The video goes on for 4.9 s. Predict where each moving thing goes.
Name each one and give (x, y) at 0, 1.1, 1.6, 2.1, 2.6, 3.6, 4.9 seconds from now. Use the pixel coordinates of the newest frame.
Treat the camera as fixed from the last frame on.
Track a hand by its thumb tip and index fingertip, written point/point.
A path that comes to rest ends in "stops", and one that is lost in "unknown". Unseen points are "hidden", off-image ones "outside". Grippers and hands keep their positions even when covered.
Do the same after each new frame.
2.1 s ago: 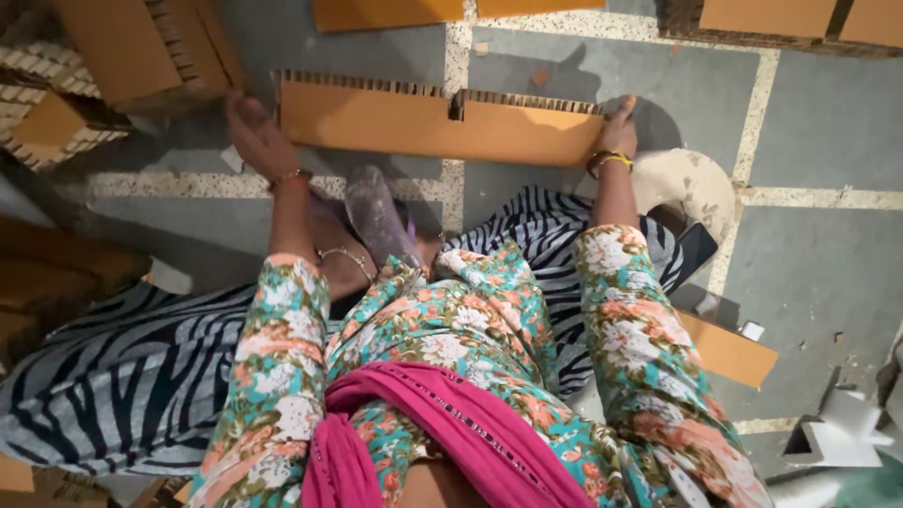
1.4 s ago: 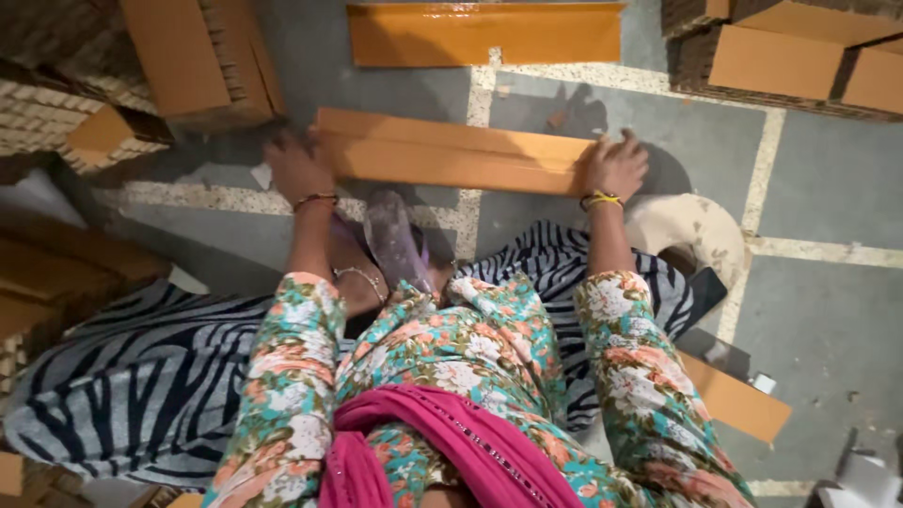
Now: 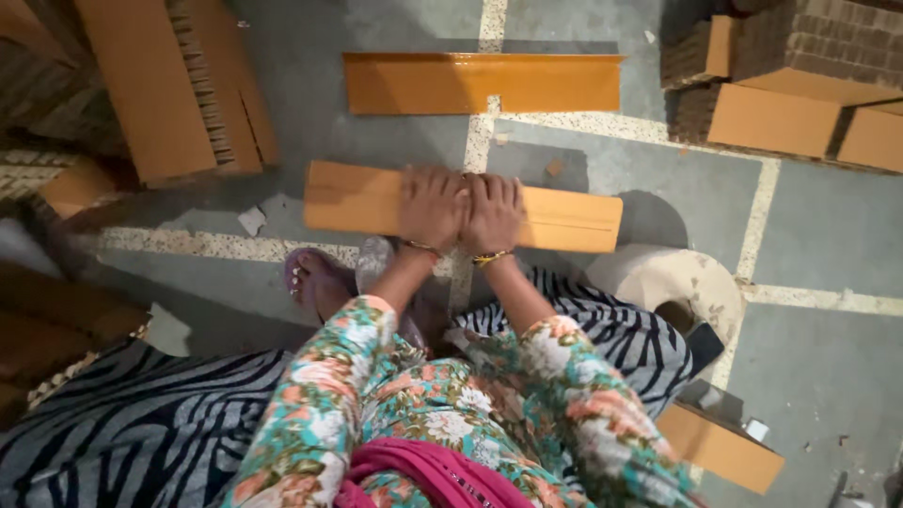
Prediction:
honeycomb cardboard block with orange cover: (463, 207) (458, 234) (462, 228) (466, 220) (468, 205) (465, 216) (457, 218)
left hand: (463, 196)/(455, 177) (356, 266)/(345, 190) (361, 258)/(350, 182) (316, 225)/(326, 178) (327, 212)/(338, 160) (395, 223)/(401, 175) (369, 250)/(345, 176)
right hand: (466, 195)/(472, 176) (561, 276)/(581, 214) (560, 260)/(580, 206) (592, 259)/(597, 198) (595, 254)/(603, 186) (463, 251)/(468, 184) (534, 259)/(553, 190)

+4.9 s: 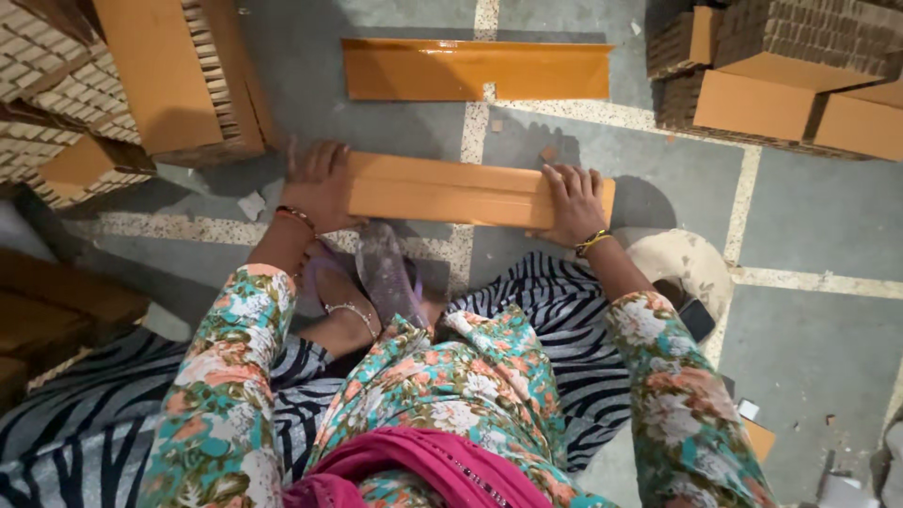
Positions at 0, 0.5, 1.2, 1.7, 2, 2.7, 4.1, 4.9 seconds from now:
left hand: (365, 225)/(342, 147) (426, 211)/(435, 161) (361, 207)/(344, 137) (319, 204)/(336, 152) (327, 215)/(339, 147) (424, 218)/(414, 160) (337, 220)/(355, 156) (434, 214)/(436, 164)
right hand: (530, 236)/(549, 164) (453, 225)/(452, 161) (560, 232)/(566, 161) (585, 239)/(588, 177) (578, 230)/(582, 168) (426, 210)/(429, 156) (585, 243)/(574, 177) (435, 227)/(448, 163)

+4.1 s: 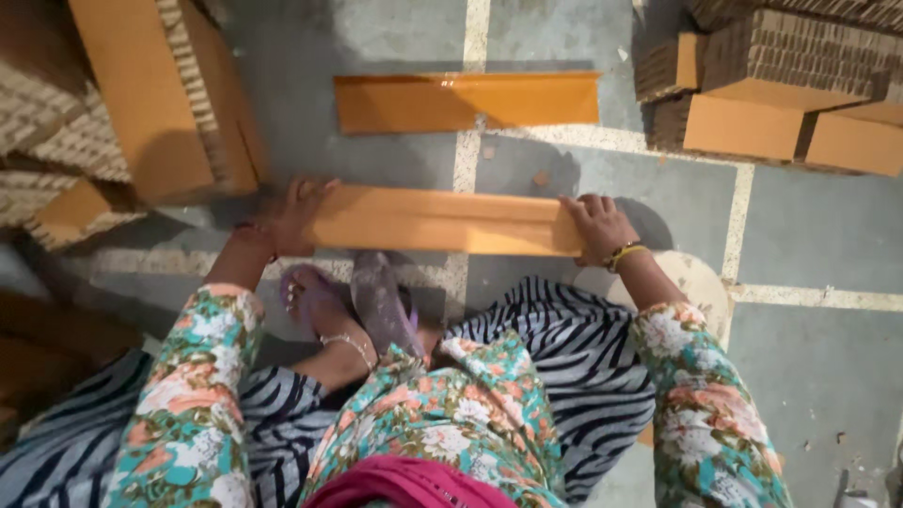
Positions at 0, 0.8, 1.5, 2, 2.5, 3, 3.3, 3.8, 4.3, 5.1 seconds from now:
honeycomb cardboard block with orange cover: (446, 222) (440, 220) (453, 212) (456, 220) (441, 212) (438, 224) (439, 221) (438, 233) (439, 228) (420, 222)
left hand: (322, 244)/(337, 180) (421, 236)/(421, 185) (311, 243)/(340, 165) (315, 252)/(334, 178) (329, 235)/(339, 174) (413, 234)/(418, 191) (413, 236)/(420, 189) (305, 258)/(327, 194) (307, 250)/(326, 187) (422, 248)/(432, 196)
right hand: (578, 261)/(565, 194) (422, 251)/(433, 185) (572, 257)/(562, 186) (578, 252)/(568, 191) (537, 252)/(543, 184) (431, 245)/(431, 191) (438, 237)/(432, 184) (566, 265)/(556, 201) (567, 264)/(560, 204) (584, 190)/(623, 159)

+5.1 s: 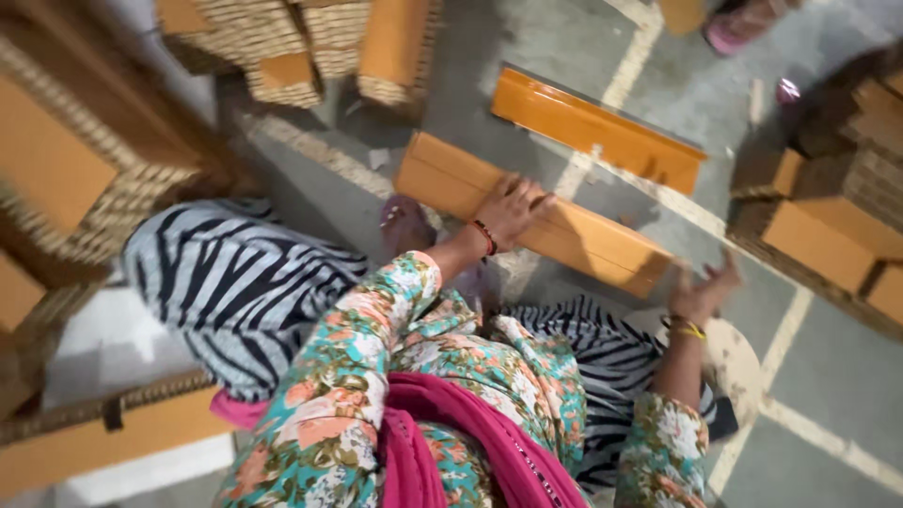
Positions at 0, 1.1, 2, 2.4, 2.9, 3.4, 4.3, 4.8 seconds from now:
honeycomb cardboard block with orange cover: (531, 214) outside outside (369, 119) (432, 21) outside outside outside
notched honeycomb cardboard block: (861, 198) (861, 198) (861, 198) (861, 198) (861, 198) (861, 198) (861, 198) outside
left hand: (519, 238)/(554, 196) (265, 170)/(248, 107) (296, 186)/(288, 132) (323, 173)/(315, 106) (220, 133)/(232, 69) (237, 131)/(257, 107) (415, 296)/(427, 269) (424, 275)/(442, 252)
right hand: (682, 254)/(732, 241) (614, 259)/(630, 247) (581, 261)/(582, 254) (411, 302)/(457, 203) (405, 145)/(437, 82) outside/(410, 8) (697, 153)/(704, 144) (886, 206)/outside

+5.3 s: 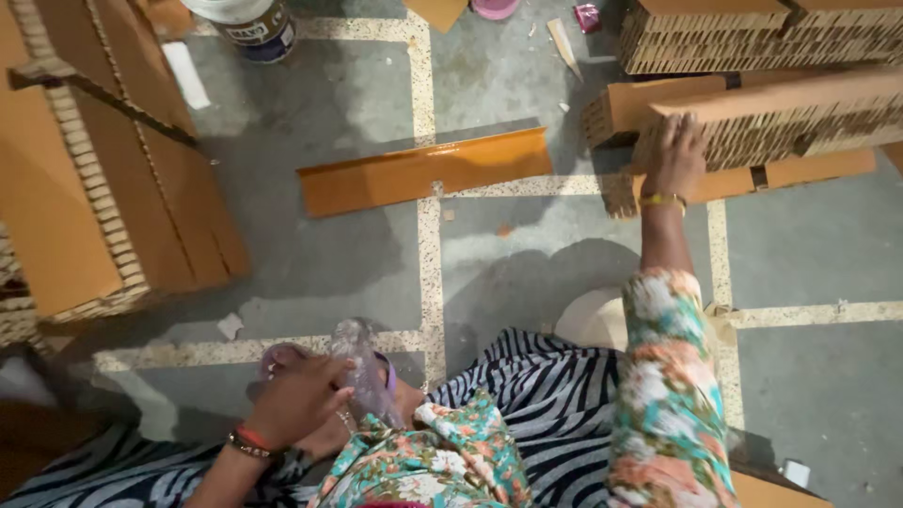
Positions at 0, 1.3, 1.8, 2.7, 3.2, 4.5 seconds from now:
folded glossy orange paper strip: (425, 172) (425, 172) (425, 172) (425, 172) (401, 173) (396, 279)
notched honeycomb cardboard block: (797, 120) (381, 326) (371, 304) (370, 298) (364, 286) (369, 326)
left hand: (348, 395)/(350, 365) (218, 347)/(215, 338) (244, 340)/(245, 317) (279, 298)/(268, 278) (309, 269)/(293, 266) (287, 408)/(285, 374)
right hand: (664, 161)/(677, 115) (568, 323)/(562, 279) (536, 299)/(509, 275) (476, 296)/(494, 246) (362, 217)/(349, 148) (359, 320)/(380, 296)

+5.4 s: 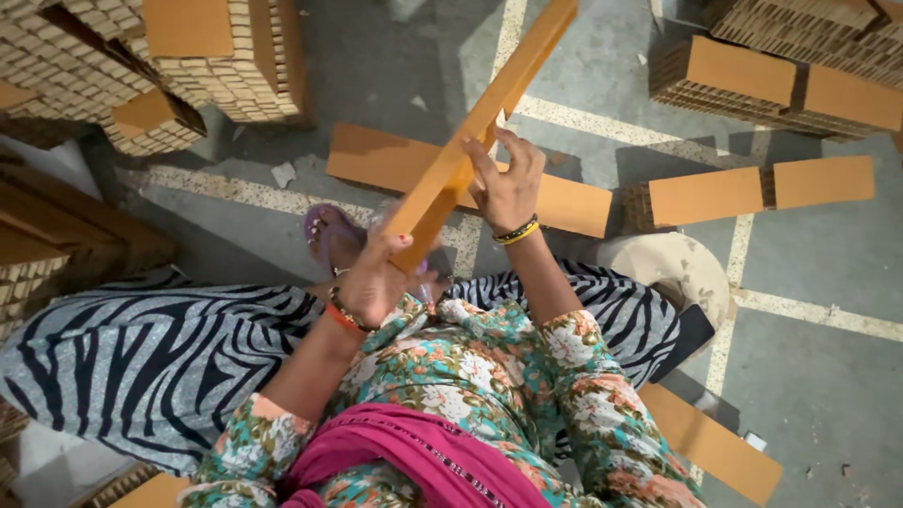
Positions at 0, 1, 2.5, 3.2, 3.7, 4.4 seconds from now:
folded glossy orange paper strip: (480, 134) (364, 113) (467, 203) (536, 217) (554, 177) (543, 139)
notched honeycomb cardboard block: (468, 181) (509, 110) (501, 109) stops
left hand: (405, 244)/(418, 207) (310, 255)/(358, 208) (432, 243)/(425, 151) (505, 211)/(514, 163) (522, 180)/(550, 128) (523, 170)/(512, 59)
right hand: (483, 175)/(470, 142) (499, 133)/(529, 79) (430, 242)/(426, 177) (515, 216)/(518, 188) (537, 194)/(545, 188) (523, 179)/(526, 171)

